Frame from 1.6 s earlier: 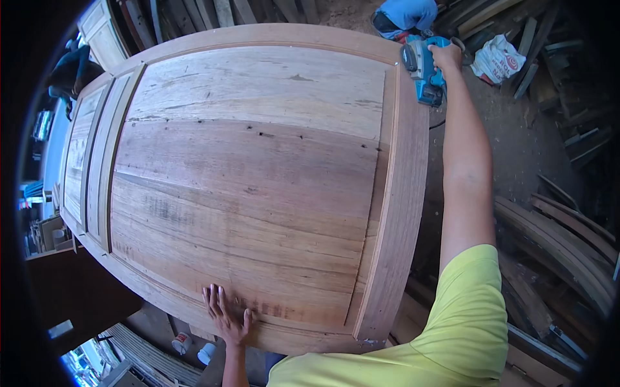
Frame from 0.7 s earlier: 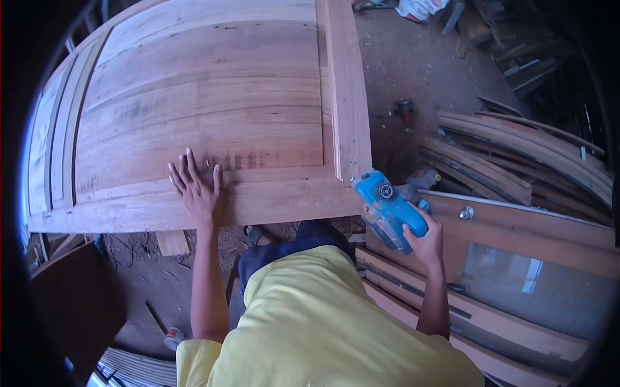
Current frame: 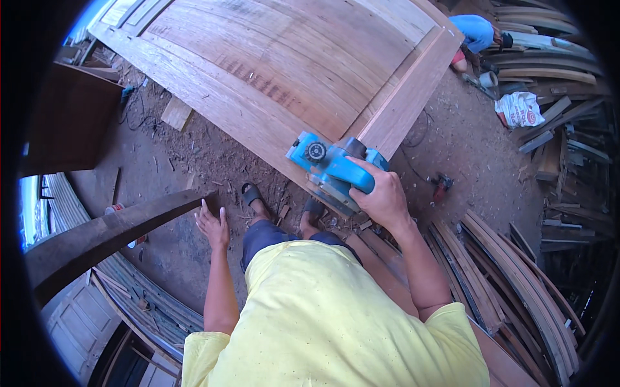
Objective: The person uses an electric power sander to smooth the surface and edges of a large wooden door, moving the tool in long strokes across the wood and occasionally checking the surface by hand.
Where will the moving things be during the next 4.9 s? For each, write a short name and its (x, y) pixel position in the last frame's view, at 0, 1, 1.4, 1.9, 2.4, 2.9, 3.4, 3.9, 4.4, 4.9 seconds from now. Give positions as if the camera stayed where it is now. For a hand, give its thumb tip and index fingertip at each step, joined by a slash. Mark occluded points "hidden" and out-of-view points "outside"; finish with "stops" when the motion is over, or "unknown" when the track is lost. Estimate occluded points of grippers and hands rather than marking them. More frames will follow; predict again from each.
blue electric planer: (336, 172) (315, 145) (444, 221) (484, 191) (505, 122) (476, 50) (459, 35) (446, 21) (476, 48) (445, 16)
black power cord: (412, 164) (409, 178) (429, 156) (442, 141) (481, 111) (494, 79) (487, 65) (478, 52) (486, 68) (470, 45)
left hand: (222, 209)/(201, 200) (215, 215)/(194, 209) (333, 202)/(335, 174) (333, 198)/(330, 186) (427, 110)/(419, 83) (416, 94)/(415, 64) stops
right hand: (353, 190)/(351, 159) (334, 153)/(333, 124) (457, 225)/(459, 222) (491, 192)/(492, 192) (512, 128)/(512, 120) (485, 55)/(480, 45) (467, 37)/(461, 26) (453, 21)/(447, 13) (488, 52)/(482, 43) (452, 15)/(447, 10)

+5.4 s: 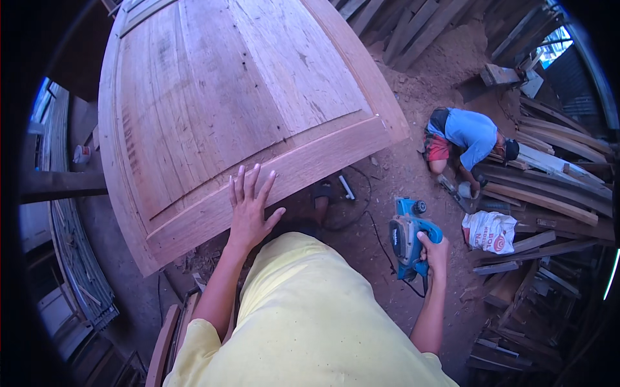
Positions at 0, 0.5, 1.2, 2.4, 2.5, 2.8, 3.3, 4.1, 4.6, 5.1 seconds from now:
blue electric planer: (412, 238) (340, 311) (215, 326) (153, 273) (156, 271) (176, 256) (237, 220) (349, 168) (394, 152) (309, 204)
black power cord: (384, 250) hidden hidden hidden hidden hidden hidden hidden (353, 209) (248, 254)
left hand: (280, 209)/(272, 171) (145, 229)/(118, 201) (166, 235)/(147, 189) (135, 171)/(135, 142) (135, 172)/(136, 143) (134, 173)/(136, 144) (131, 176)/(131, 147) (123, 179)/(128, 157) unknown
right hand: (420, 236)/(423, 239) (352, 305)/(351, 311) (219, 328)/(225, 331) (150, 286)/(164, 289) (152, 284)/(168, 287) (175, 270)/(191, 271) (243, 230)/(262, 230) (366, 168)/(361, 175) (413, 147)/(410, 154) (322, 208)/(317, 218)

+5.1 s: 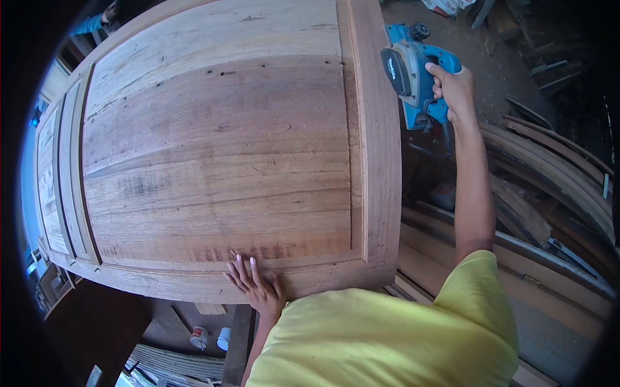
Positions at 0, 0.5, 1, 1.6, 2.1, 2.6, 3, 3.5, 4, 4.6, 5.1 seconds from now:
blue electric planer: (417, 75) (387, 287) (381, 272) (382, 225) (380, 154) (376, 100) (372, 57) (368, 18) outside (438, 152) (437, 143)
black power cord: (431, 153) hidden hidden hidden hidden hidden hidden hidden hidden (432, 230) (442, 201)
left hand: (271, 273)/(251, 259) (276, 266)/(254, 250) (277, 265)/(253, 250) (278, 266)/(254, 250) (279, 267)/(255, 251) (277, 271)/(258, 255) (277, 276)/(259, 260) (279, 285)/(261, 270) (280, 280)/(254, 266) (269, 256)/(236, 248) (336, 241)/(301, 234)
right hand: (427, 68)/(434, 76) (396, 299)/(406, 284) (392, 283)/(400, 266) (397, 231)/(405, 214) (395, 149)/(400, 134) (390, 90)/(393, 82) (383, 42)/(387, 43) (377, 2)/(382, 8) outside (449, 147)/(449, 147) (447, 123)/(450, 130)

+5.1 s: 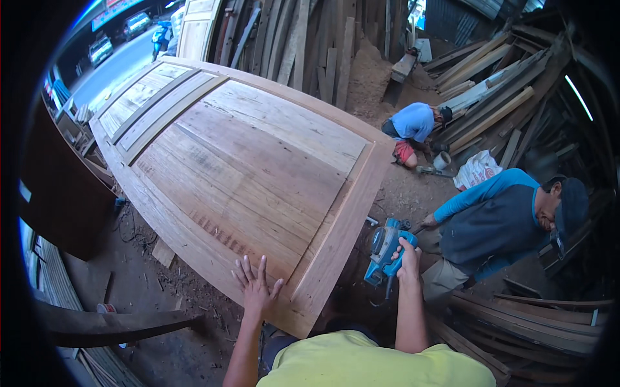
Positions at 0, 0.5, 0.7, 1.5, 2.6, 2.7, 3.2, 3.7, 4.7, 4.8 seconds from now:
blue electric planer: (388, 252) (406, 219) (416, 198) (430, 128) (406, 149) (403, 147) (371, 131) (397, 148) (390, 114) (392, 111)
black power cord: (380, 302) (394, 260) (410, 234) (452, 150) hidden hidden (401, 147) (404, 138) (410, 122) (414, 105)
left hand: (281, 282)/(262, 258) (299, 279)/(278, 263) (307, 256)/(288, 242) (392, 161)/(382, 153) (369, 199)/(367, 202) (368, 198)/(367, 203) (370, 195)/(367, 204) (370, 195)/(368, 205) (378, 157)/(370, 176) (377, 163)/(370, 179)
right hand: (401, 237)/(401, 244) (414, 199)/(415, 205) (422, 179)/(423, 185) (431, 116)/(431, 120) (416, 150)/(412, 141) (413, 150)/(406, 140) (376, 128)/(369, 121) (408, 147)/(400, 138) (395, 111)/(391, 109) (396, 110)/(390, 106)

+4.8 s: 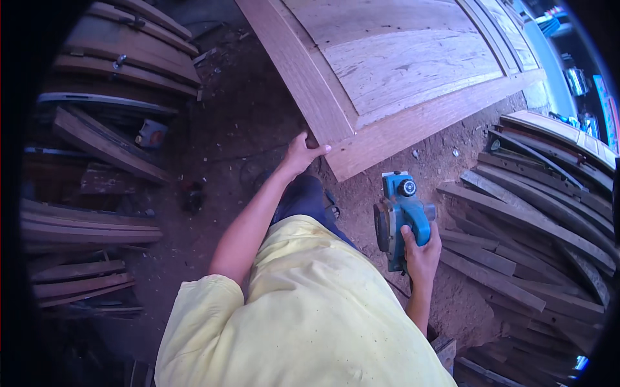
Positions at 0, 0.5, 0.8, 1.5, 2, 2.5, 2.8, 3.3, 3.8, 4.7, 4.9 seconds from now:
blue electric planer: (404, 220) (360, 188) (351, 171) (307, 87) (460, 188) (527, 190) (541, 160) (541, 109) (544, 99) stops
black power cord: (395, 285) (326, 203) (298, 200) (353, 198) (362, 217) (389, 181) (422, 160) (470, 135) (510, 114) (518, 102) (520, 99)
left hand: (328, 148)/(314, 135) (283, 143)/(311, 142) (283, 147)/(317, 143) (346, 222)/(353, 200) (305, 204)/(300, 199) (373, 189)/(366, 196) (419, 174)/(412, 178) (459, 190)/(453, 192) (501, 119)/(499, 109) (507, 90)/(506, 77) (502, 108)/(495, 99)
right hand: (403, 226)/(416, 226) (366, 202)/(376, 174) (364, 189)/(367, 159) (305, 82)/(324, 71) (464, 195)/(467, 189) (529, 192)/(529, 196) (543, 160)/(544, 165) (544, 111)/(543, 112) (547, 98)/(546, 99) unknown

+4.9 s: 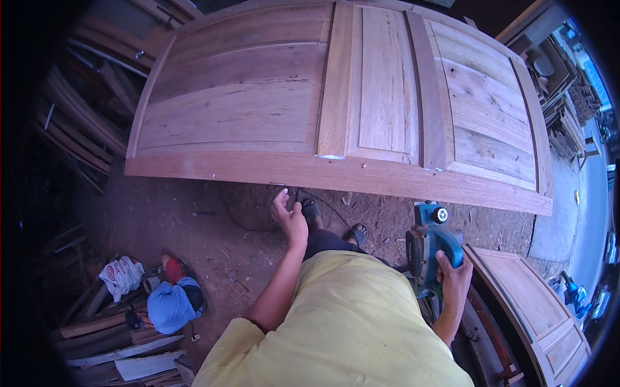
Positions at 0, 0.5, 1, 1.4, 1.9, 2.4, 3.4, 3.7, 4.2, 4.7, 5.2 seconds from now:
blue electric planer: (433, 248) (438, 249) (428, 246) (425, 251) (428, 247) (433, 251) (435, 282) (432, 294) (423, 297) (406, 298) (400, 302)
black power cord: (327, 205) (358, 219) (358, 227) (353, 223) (359, 220) (370, 222) (398, 227) (396, 226) (382, 218) stops
left hand: (299, 205)/(287, 187) (307, 194)/(286, 182) (320, 191)/(305, 170) (326, 171)/(313, 154) (319, 168)/(314, 156) (325, 162)/(340, 153) (415, 162)/(433, 162) (419, 161)/(430, 167) (411, 161)/(421, 168) (426, 164)/(437, 167) (425, 167)/(433, 164)
right hand: (439, 251)/(443, 253) (444, 251)/(448, 254) (434, 248)/(439, 253) (430, 252)/(435, 256) (432, 248)/(436, 254) (437, 252)/(440, 257) (439, 284)/(438, 289) (437, 293)/(434, 299) (429, 298)/(424, 303) (415, 301)/(408, 307) (408, 304)/(401, 311)

